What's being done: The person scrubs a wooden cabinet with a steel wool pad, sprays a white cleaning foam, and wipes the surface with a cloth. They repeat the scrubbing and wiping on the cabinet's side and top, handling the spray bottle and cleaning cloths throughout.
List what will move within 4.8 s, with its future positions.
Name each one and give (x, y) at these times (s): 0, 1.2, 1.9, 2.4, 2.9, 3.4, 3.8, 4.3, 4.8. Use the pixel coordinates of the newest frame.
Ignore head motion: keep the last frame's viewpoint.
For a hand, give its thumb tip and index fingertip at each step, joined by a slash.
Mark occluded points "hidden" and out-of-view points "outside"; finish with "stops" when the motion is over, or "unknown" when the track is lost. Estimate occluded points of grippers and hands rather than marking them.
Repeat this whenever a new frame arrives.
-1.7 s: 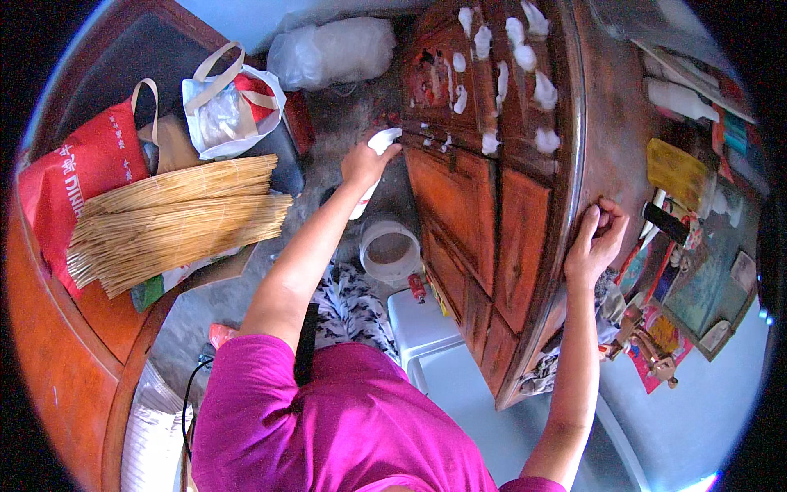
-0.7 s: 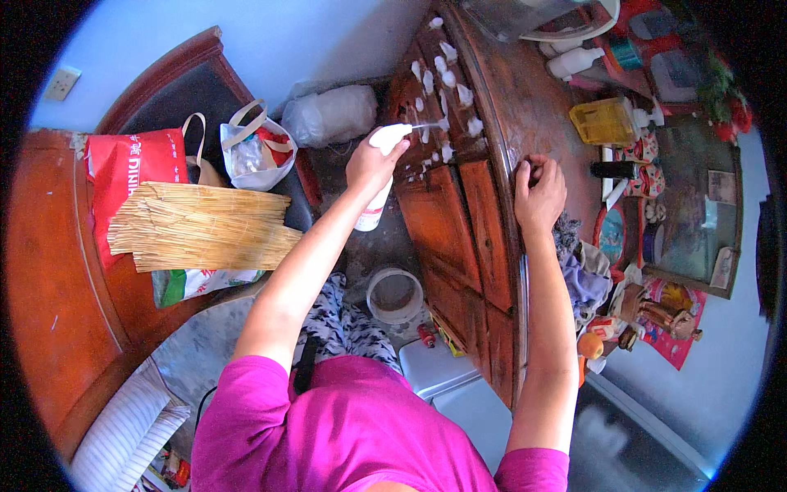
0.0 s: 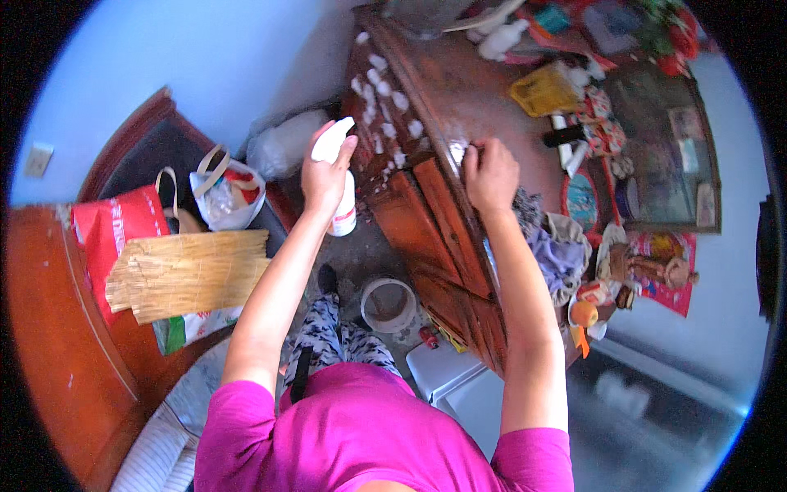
white spray bottle: (341, 184) (582, 366) (605, 375) stops
steel wool pad: (528, 207) (528, 207) (495, 197) (470, 191) (375, 188) (412, 142) (407, 123) (376, 72) (371, 101)
left hand: (353, 139)/(338, 126) (451, 315)/(452, 299) (522, 225)/(535, 194) (478, 203)/(465, 175) (385, 190)/(372, 189) (424, 147)/(414, 133) (418, 122)/(410, 114) (390, 79)/(380, 72) (375, 93)/(375, 102)
right hand: (469, 150)/(478, 145) (565, 349)/(585, 360) (523, 338)/(536, 330) (516, 201)/(524, 190) (465, 110)/(484, 108) stops

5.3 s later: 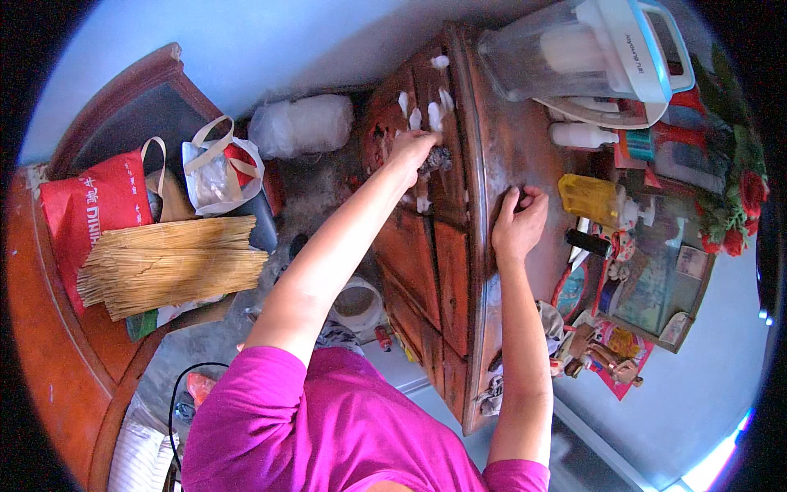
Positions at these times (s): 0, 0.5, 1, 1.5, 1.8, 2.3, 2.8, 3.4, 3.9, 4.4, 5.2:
steel wool pad: (437, 159) (414, 121) (434, 74) (429, 60) (441, 131) (442, 175) (426, 93) (429, 118) (432, 68) (442, 47) (459, 74)
wooden cabinet drawer: (441, 133) (430, 143) (436, 146) (437, 146) (444, 153) (437, 139) (438, 148) (440, 143) (448, 143) (453, 146) (453, 146)
left hand: (439, 138)/(437, 142) (418, 115)/(408, 113) (428, 87)/(429, 72) (433, 64)/(434, 50) (441, 124)/(442, 112) (446, 175)/(445, 161) (431, 97)/(422, 86) (434, 120)/(421, 110) (432, 66)/(420, 60) (453, 51)/(436, 49) (464, 72)/(446, 72)

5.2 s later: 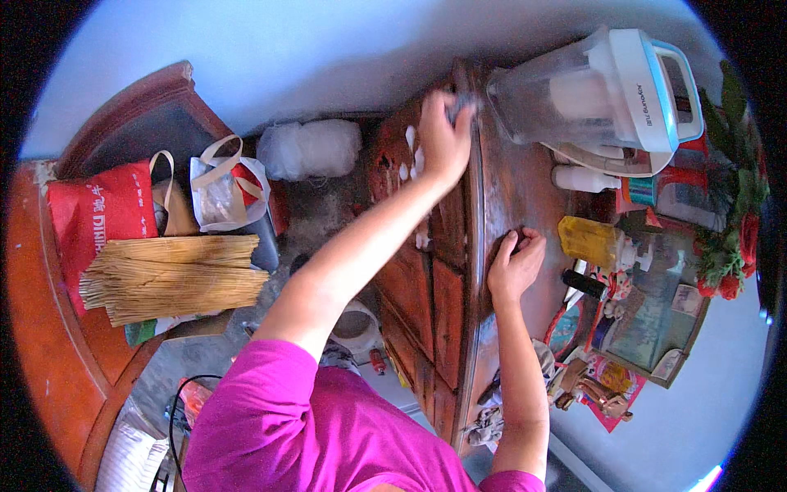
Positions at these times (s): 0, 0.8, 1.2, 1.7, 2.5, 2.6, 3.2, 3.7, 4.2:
steel wool pad: (461, 108) (473, 142) (465, 88) (465, 96) (465, 124) (459, 102) (437, 64) (454, 63) (480, 288)
left hand: (466, 105)/(448, 105) (479, 146)/(467, 138) (467, 98)/(456, 90) (468, 103)/(453, 97) (470, 116)/(464, 102) (463, 102)/(454, 91) (436, 55)/(424, 47) (452, 62)/(444, 51) (479, 276)/(480, 267)

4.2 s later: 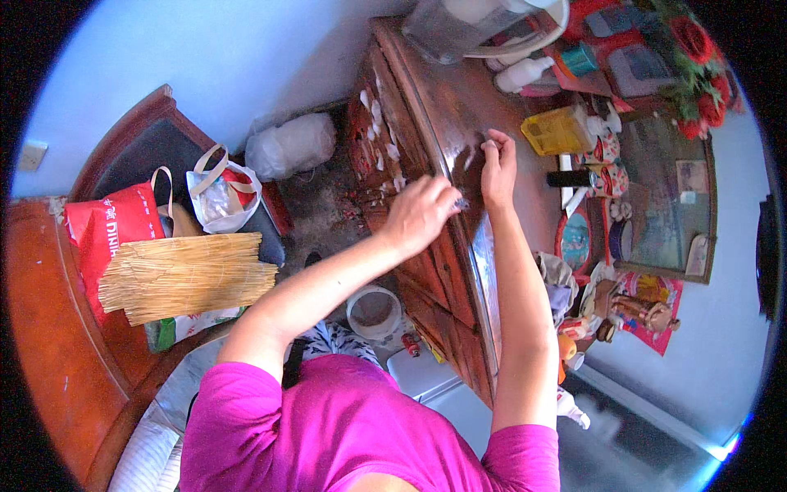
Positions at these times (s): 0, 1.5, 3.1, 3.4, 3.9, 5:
steel wool pad: (457, 204) (454, 207) (462, 233) (460, 244) (407, 113) (450, 175)
left hand: (453, 193)/(450, 183) (457, 215)/(455, 206) (468, 245)/(463, 239) (466, 242)/(464, 234) (408, 117)/(399, 108) (451, 190)/(449, 177)
right hand: (487, 142)/(490, 134) (507, 316)/(517, 310) (511, 316)/(521, 311) (510, 315)/(521, 309) stops

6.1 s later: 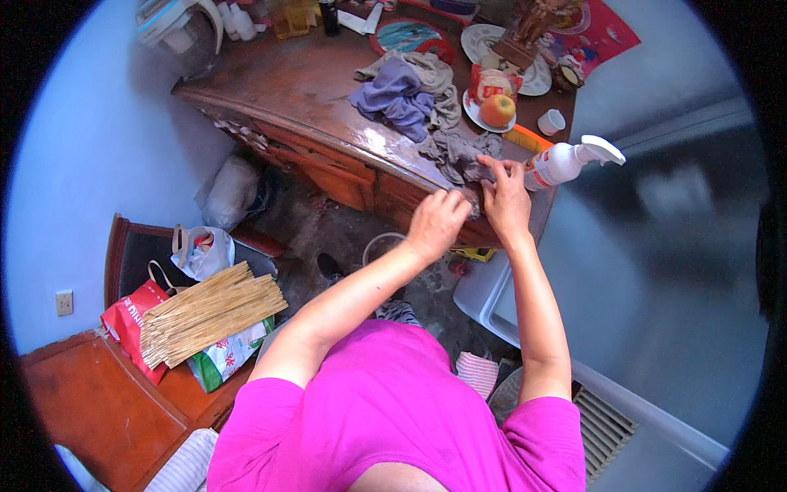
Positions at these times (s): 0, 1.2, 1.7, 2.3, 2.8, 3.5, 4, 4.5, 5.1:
steel wool pad: (467, 200) (530, 249) (434, 189) (438, 196) (432, 212) (248, 269) (233, 266) (260, 241) (268, 274)
gray cleaning cloth: (457, 153) (457, 153) (457, 153) (457, 153) (457, 153) (413, 181) (241, 94) (411, 186) (504, 228)
left hand: (448, 212)/(459, 203) (512, 247)/(520, 242) (421, 194)/(441, 192) (428, 204)/(445, 201) (423, 219)/(427, 208) (247, 266)/(244, 264) (228, 264)/(226, 263) (255, 235)/(252, 230) (259, 269)/(260, 269)
right hand: (491, 187)/(486, 160) (553, 307)/(559, 297) (551, 304)/(556, 294) (549, 293)/(552, 283) (476, 190)/(485, 163) (434, 196)/(410, 185) (243, 110)/(227, 105) (433, 200)/(412, 184) (521, 241)/(509, 216)

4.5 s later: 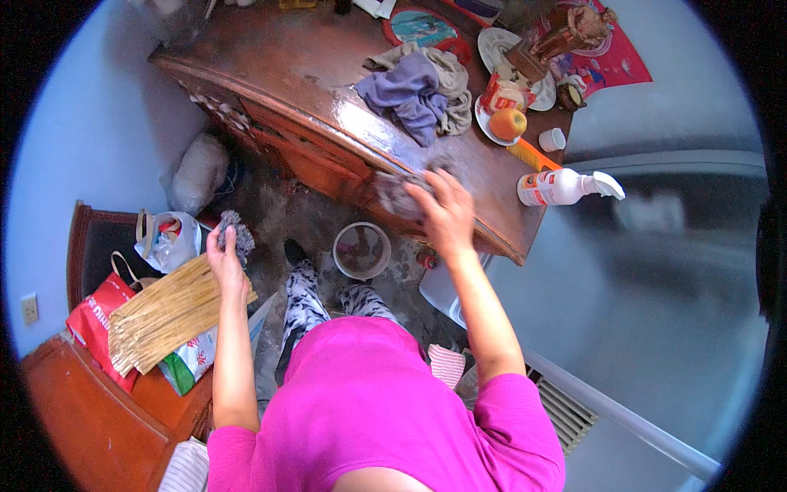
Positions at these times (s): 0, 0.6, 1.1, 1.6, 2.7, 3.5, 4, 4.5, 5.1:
steel wool pad: (235, 235) (242, 270) (225, 274) (196, 239) (188, 119) (284, 28) (312, 7) (304, 14) (293, 24)
gray cleaning cloth: (412, 191) (498, 236) (308, 116) (270, 71) (275, 41) stops
pump bottle of yellow liquid: outside outside outside outside outside (410, 55) (402, 51) (399, 51) (423, 39)
left hand: (229, 228)/(226, 223) (233, 266)/(233, 264) (212, 273)/(215, 271) (188, 232)/(189, 231) (189, 123)/(182, 115) (275, 32)/(283, 24) (303, 10)/(309, 4) (288, 11)/(293, 4) (276, 28)/(281, 21)
right hand: (428, 204)/(410, 187) (507, 248)/(500, 226) (328, 124)/(293, 99) (298, 78)/(274, 62) outside (409, 54)/(439, 36) (402, 53)/(433, 38) (413, 65)/(452, 46) outside

